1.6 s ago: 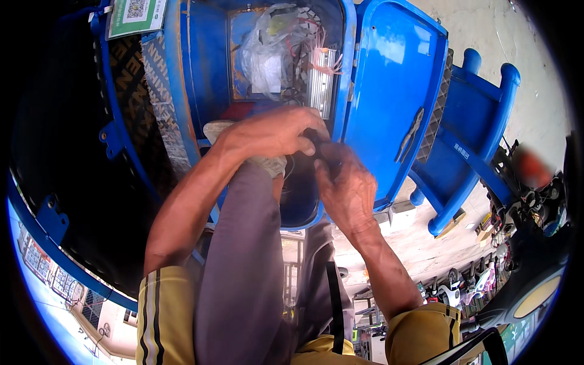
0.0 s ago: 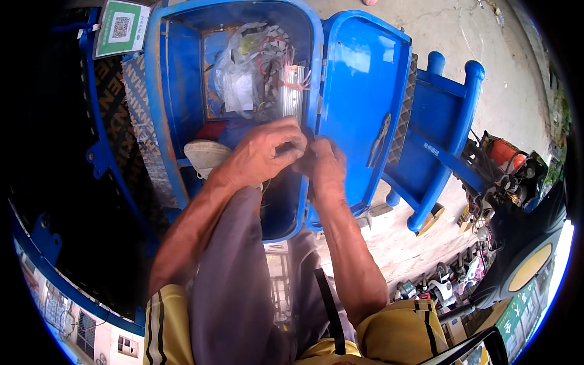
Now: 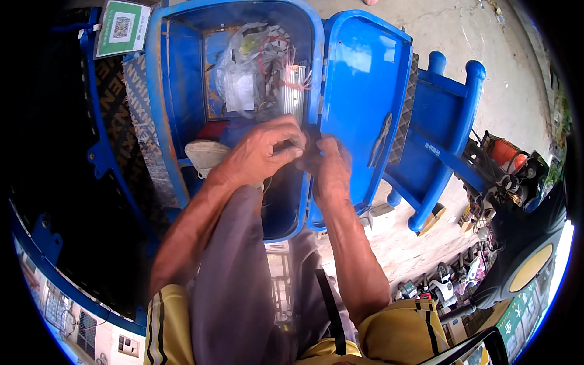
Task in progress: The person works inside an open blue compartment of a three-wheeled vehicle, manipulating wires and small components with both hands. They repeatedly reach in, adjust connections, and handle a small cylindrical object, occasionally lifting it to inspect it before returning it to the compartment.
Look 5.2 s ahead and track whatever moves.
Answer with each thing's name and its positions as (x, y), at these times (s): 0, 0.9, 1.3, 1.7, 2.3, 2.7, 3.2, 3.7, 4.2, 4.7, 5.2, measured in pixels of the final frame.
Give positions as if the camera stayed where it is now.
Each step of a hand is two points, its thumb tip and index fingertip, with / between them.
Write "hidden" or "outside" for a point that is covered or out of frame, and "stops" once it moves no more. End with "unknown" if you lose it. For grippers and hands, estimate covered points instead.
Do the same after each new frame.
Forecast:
black electrical tape roll: (312, 140) (379, 122) stops
strip of black tape: hidden (282, 168) (278, 163) (270, 150) (257, 155) (248, 148) (255, 136) (261, 127) (266, 119) (264, 114) (262, 111)
bundle of electrical wires: hidden hidden hidden (276, 129) (269, 130) (272, 129) (271, 120) (274, 115) (270, 113) stops
left hand: (294, 155)/(296, 148) (264, 171)/(274, 164) (267, 167)/(271, 163) (268, 130)/(272, 124) (261, 132)/(260, 127) (250, 122)/(254, 121) (258, 126)/(263, 117) (256, 121)/(260, 116) (262, 118)/(258, 110) (258, 120)/(263, 104) (253, 126)/(259, 109)
right hand: (327, 137)/(316, 136) (280, 178)/(288, 167) (278, 170)/(285, 171) (277, 169)/(279, 175) (256, 174)/(251, 180) (250, 192)/(248, 196) (279, 129)/(277, 119) (277, 128)/(276, 120) (276, 129)/(277, 129) (275, 128)/(277, 127) (276, 125)/(277, 122)

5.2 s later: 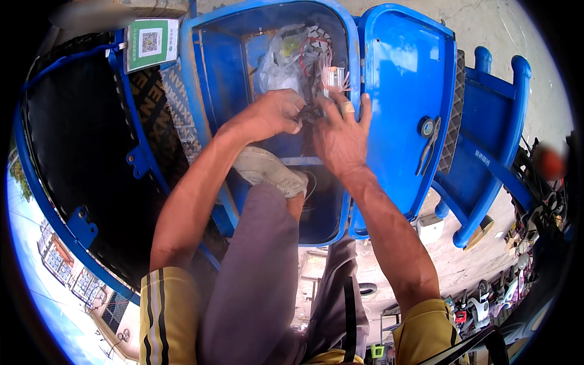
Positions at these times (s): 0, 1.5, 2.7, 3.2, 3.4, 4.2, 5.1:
left hand: (296, 130)/(302, 112) (300, 123)/(303, 117) (307, 121)/(307, 110) (303, 118)/(308, 108) (305, 114)/(308, 105) (302, 104)/(304, 96) (300, 101)/(296, 106)

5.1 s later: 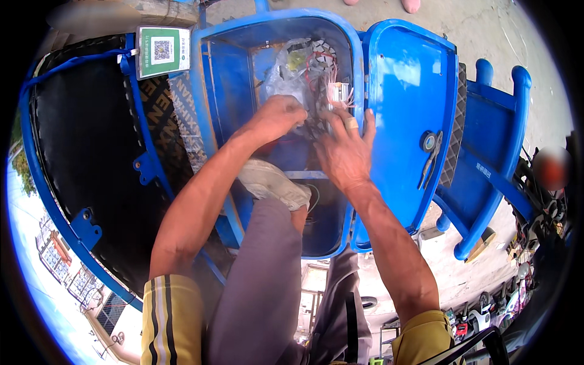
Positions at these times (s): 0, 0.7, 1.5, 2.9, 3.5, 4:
left hand: (304, 115)/(300, 120) (302, 126)/(301, 126) (299, 118)/(299, 116) (308, 118)/(304, 122) (301, 118)/(301, 118) (297, 133)/(304, 121)
right hand: (320, 145)/(324, 141) (319, 142)/(320, 131) (323, 129)/(322, 124) (321, 142)/(323, 135) stops

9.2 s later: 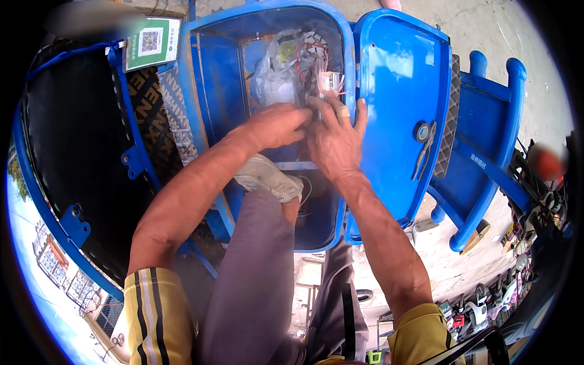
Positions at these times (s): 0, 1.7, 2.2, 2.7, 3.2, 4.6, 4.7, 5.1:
black electrical tape roll: (422, 131) (422, 131) (422, 131) (422, 131) (422, 132) (376, 156) (371, 163) (363, 165)
bundle of electrical wires: (312, 117) (316, 116) (311, 120) (311, 122) (313, 131) hidden hidden hidden
left hand: (299, 133)/(302, 123) (295, 127)/(301, 125) (293, 140)/(310, 125) (301, 137)/(307, 130) (299, 132)/(301, 131) (359, 170)/(381, 142) (358, 181)/(385, 151) (359, 182)/(362, 142)
right hand: (314, 134)/(313, 126) (317, 132)/(317, 127) (321, 130)/(319, 130) (319, 130)/(318, 129) (411, 144)/(420, 135) (367, 173)/(376, 160) (363, 176)/(372, 162) (363, 184)/(366, 164)

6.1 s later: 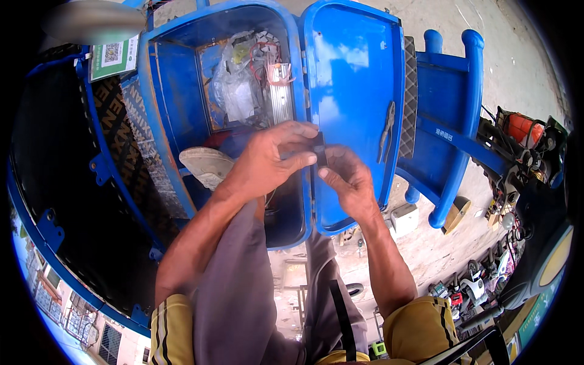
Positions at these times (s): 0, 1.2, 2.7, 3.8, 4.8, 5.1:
black electrical tape roll: (318, 151) (318, 126) (300, 136) (277, 116) (268, 138) (276, 144)
left hand: (313, 158)/(314, 136) (305, 145)/(302, 132) (302, 144)/(302, 126) (275, 133)/(266, 110) (258, 146)/(255, 124) (267, 152)/(268, 126)
right hand: (317, 172)/(319, 153) (308, 150)/(315, 137) (300, 148)/(303, 133) (276, 135)/(278, 111) (284, 148)/(282, 141) (290, 150)/(287, 146)

